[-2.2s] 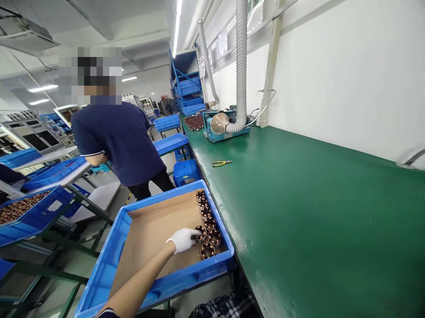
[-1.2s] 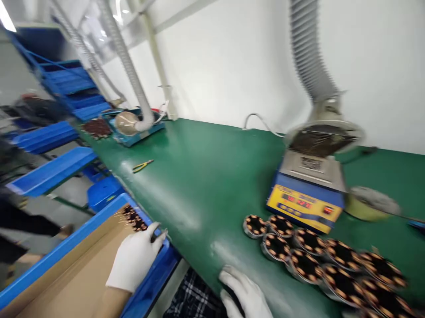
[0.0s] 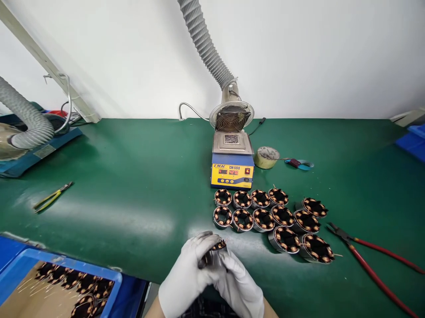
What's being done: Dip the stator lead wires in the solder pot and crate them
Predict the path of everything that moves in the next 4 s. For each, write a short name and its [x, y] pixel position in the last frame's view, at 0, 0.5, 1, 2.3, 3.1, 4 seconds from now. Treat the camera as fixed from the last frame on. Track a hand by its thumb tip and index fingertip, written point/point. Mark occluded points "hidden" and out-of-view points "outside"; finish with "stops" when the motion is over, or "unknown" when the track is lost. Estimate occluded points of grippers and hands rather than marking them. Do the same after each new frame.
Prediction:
copper-wound motor stator: [214, 254] [218, 253] [217, 254] [215, 256] [207, 260] [206, 258]
left hand: [216, 261]/[220, 241] [216, 272]/[218, 232] [200, 221]/[203, 231] [206, 232]/[205, 237] [199, 235]/[194, 227] [197, 233]/[191, 225]
right hand: [221, 254]/[212, 244] [227, 242]/[215, 239] [224, 243]/[211, 245] [213, 262]/[210, 240] [194, 265]/[204, 249] [193, 265]/[204, 247]

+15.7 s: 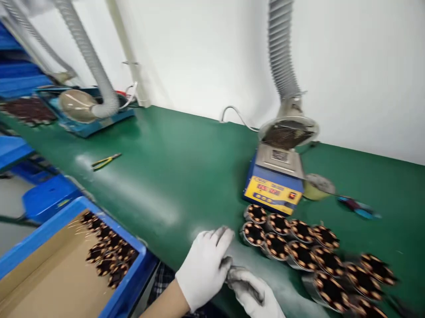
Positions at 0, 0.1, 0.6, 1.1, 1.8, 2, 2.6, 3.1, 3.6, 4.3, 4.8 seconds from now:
copper-wound motor stator: [253, 234] [253, 234] [242, 271] [257, 317] [248, 278] [251, 275] [251, 271] [252, 280] [253, 278] [247, 275] [235, 267]
left hand: [222, 255]/[232, 234] [240, 250]/[250, 232] [237, 286]/[250, 276] outside [259, 280]/[260, 270] [232, 227]/[239, 238] [232, 226]/[228, 223] [252, 265]/[248, 251] [247, 249]/[243, 247] [227, 228]/[224, 222] [232, 230]/[228, 222]
right hand: [242, 283]/[235, 278] [255, 281]/[248, 274] [256, 266]/[254, 261] [327, 293]/[325, 291] [262, 275]/[246, 264] [263, 274]/[241, 261] [263, 267]/[241, 257] [263, 268]/[240, 262] [265, 267]/[241, 268] [234, 283]/[242, 253] [223, 268]/[235, 258]

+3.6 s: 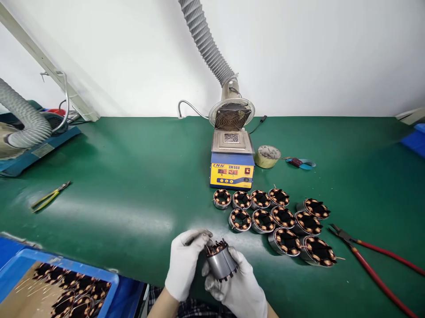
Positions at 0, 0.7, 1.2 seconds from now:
copper-wound motor stator: [220, 260] [219, 258] [209, 255]
left hand: [210, 236]/[210, 234] [187, 223]/[189, 217] [194, 224]/[193, 216]
right hand: [227, 246]/[208, 255] [206, 271]/[213, 239] [199, 261]/[207, 247]

